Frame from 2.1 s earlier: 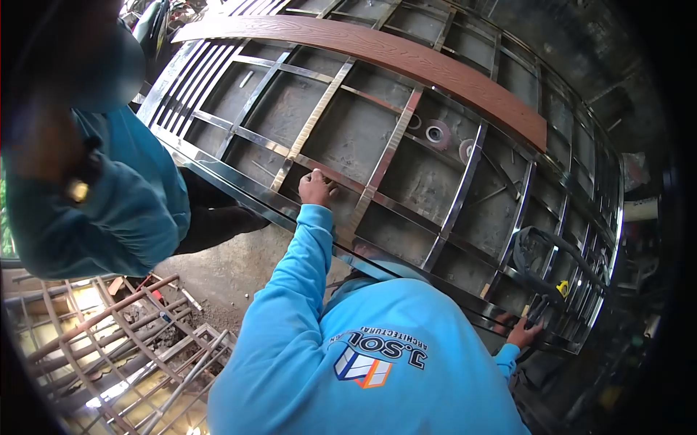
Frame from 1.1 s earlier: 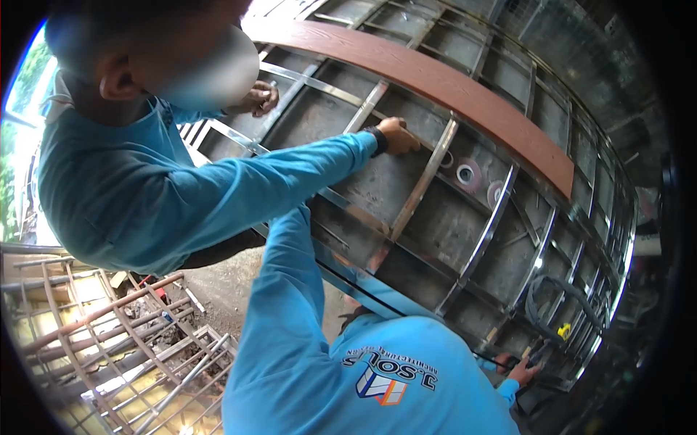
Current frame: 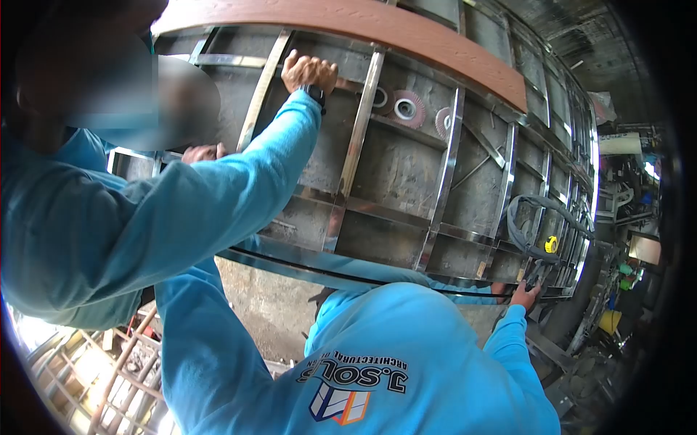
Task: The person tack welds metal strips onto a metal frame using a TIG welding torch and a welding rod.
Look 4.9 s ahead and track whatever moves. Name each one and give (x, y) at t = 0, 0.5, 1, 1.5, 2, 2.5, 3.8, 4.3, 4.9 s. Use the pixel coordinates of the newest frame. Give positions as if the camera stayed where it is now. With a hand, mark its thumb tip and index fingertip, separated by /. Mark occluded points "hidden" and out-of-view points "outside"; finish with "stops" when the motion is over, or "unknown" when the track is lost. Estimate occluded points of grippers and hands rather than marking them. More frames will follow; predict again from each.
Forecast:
black TIG welding torch: (534, 275) (531, 279) (530, 280) (531, 284) (530, 281) (529, 279) (531, 283) (553, 269) (523, 226)
left hand: (294, 56)/(300, 73) (335, 68)/(324, 74) (300, 226)/(294, 222) (303, 224)/(295, 222) (305, 225)/(296, 224) (307, 226)/(298, 227) (304, 222)/(295, 226) (429, 257)/(429, 248) (474, 283)/(476, 269)
right hand: (525, 279)/(537, 279) (523, 284)/(537, 282) (523, 283)/(535, 281) (524, 285)/(537, 285) (524, 284)/(535, 284) (523, 282)/(534, 283) (525, 284)/(536, 285) (543, 283)/(557, 270) (524, 240)/(539, 202)

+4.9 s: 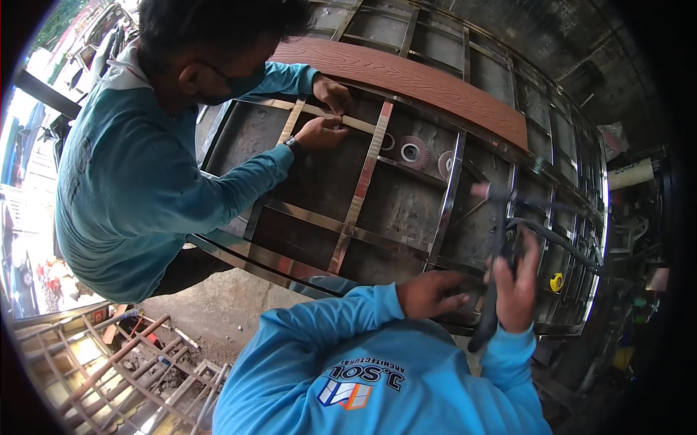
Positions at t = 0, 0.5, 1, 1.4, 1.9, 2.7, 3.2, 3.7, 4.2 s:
black TIG welding torch: (501, 248) (478, 162) (449, 143) (449, 141) (495, 120) (513, 163) (512, 168) (454, 152) (443, 141)
thin metal welding rod: hidden hidden hidden hidden hidden (373, 101) (404, 128) (379, 160) (396, 146)
left hand: (460, 305)/(463, 293) (345, 129)/(323, 108) (433, 159)/(444, 163) (405, 154)/(411, 145) (391, 83)/(388, 83) (361, 136)/(362, 131) (393, 158)/(391, 156) (377, 178)/(377, 164) (392, 158)/(387, 152)
right hand: (500, 260)/(518, 226) (479, 170)/(492, 153) (453, 145)/(461, 129) (450, 144)/(465, 126) (493, 120)/(515, 107) (512, 163)/(531, 150) (509, 169)/(527, 157) (449, 161)/(462, 139) (439, 148)/(453, 129)

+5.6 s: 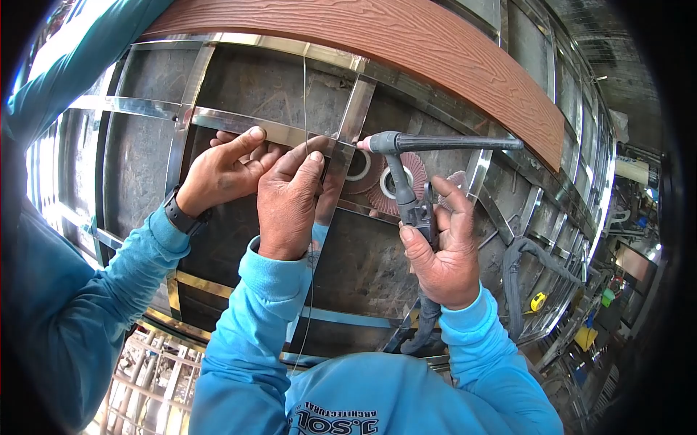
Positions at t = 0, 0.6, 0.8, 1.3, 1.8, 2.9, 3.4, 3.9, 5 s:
black TIG welding torch: (413, 209) (399, 205) (399, 203) (443, 216) (450, 220) (426, 222) (425, 222) (419, 218) (385, 197)
thin metal welding rod: (306, 147) (308, 146) (308, 147) (324, 215) (349, 178) (336, 206) stops
left hand: (317, 155)/(326, 142) (319, 155)/(324, 142) (318, 155)/(325, 144) (323, 237)/(311, 193) (343, 209)/(330, 148) (333, 233)/(332, 210) (332, 230)/(327, 208) (331, 230)/(328, 209) (333, 233)/(331, 214)
right hand: (405, 232)/(434, 176) (389, 230)/(420, 175) (388, 231)/(421, 174) (433, 240)/(468, 190) (437, 248)/(474, 196) (414, 251)/(456, 194) (412, 249)/(453, 193) (406, 243)/(444, 190) (380, 222)/(401, 174)

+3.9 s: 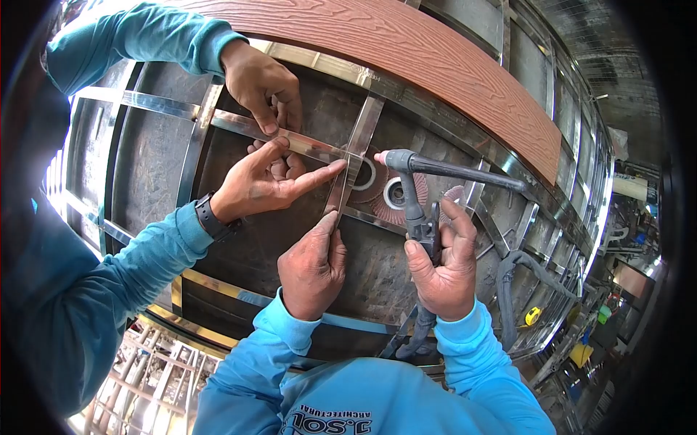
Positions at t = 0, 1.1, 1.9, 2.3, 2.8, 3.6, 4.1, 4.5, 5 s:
black TIG welding torch: (419, 225) (389, 205) stops
thin metal welding rod: (339, 211) (343, 212) (343, 212) (344, 211) (351, 204) stops
left hand: (337, 234)/(336, 214) (339, 238)/(338, 219) (342, 237)/(339, 217) (344, 234)/(340, 218) (357, 229)/(349, 208) stops
right hand: (407, 248)/(443, 199) (383, 228)/(404, 184) (391, 224)/(414, 178) (387, 226)/(409, 179) (390, 225)/(409, 178) (387, 226)/(404, 179) (388, 224)/(411, 178) (388, 225)/(407, 180) (388, 225)/(404, 182)

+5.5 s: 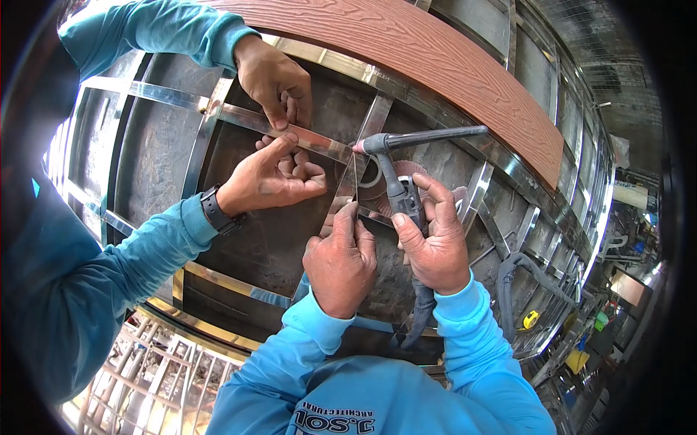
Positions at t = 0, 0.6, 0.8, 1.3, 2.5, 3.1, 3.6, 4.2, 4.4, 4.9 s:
black TIG welding torch: (402, 200) (403, 200) (406, 198) (404, 199) (446, 202) (402, 202) (396, 200) stops
left hand: (360, 224)/(354, 206) (359, 224)/(354, 205) (359, 224)/(353, 205) (360, 224)/(353, 204) (346, 224)/(344, 206) stops
right hand: (397, 219)/(415, 177) (397, 219)/(414, 177) (403, 215)/(419, 174) (399, 216)/(414, 176) (433, 225)/(462, 184) (395, 226)/(416, 181) (390, 223)/(407, 179) (389, 224)/(406, 180) (391, 224)/(409, 179) (391, 223)/(412, 176)

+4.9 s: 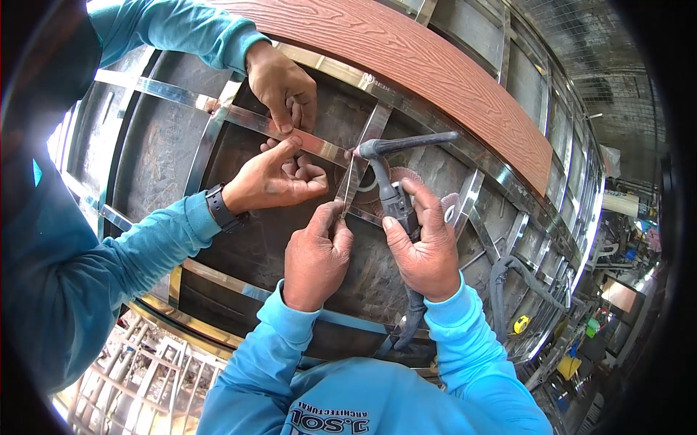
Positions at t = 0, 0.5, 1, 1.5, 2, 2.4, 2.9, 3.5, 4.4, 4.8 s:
black TIG welding torch: (393, 201) (514, 277) (519, 368) (488, 428) outside outside (478, 431) (398, 419) (254, 156) (252, 157)
thin metal welding rod: (345, 199) (346, 178) (373, 258) (391, 318) (331, 364) (348, 386) (307, 316) (214, 231) (189, 174) (186, 172)
left hand: (344, 224)/(340, 207) (367, 196)/(358, 188) (360, 194)/(354, 183) (379, 337)/(381, 320) (327, 379)/(324, 367) (346, 395)/(340, 386) (306, 331)/(300, 318) (211, 255)/(210, 239) (183, 203)/(183, 179) (181, 200)/(182, 175)
right hand: (389, 223)/(409, 180) (507, 289)/(535, 260) (509, 381)/(545, 354) outside/(515, 411) outside/(507, 426) outside/(515, 419) outside/(504, 414) outside/(496, 395) (246, 187)/(279, 120) (242, 187)/(275, 121)

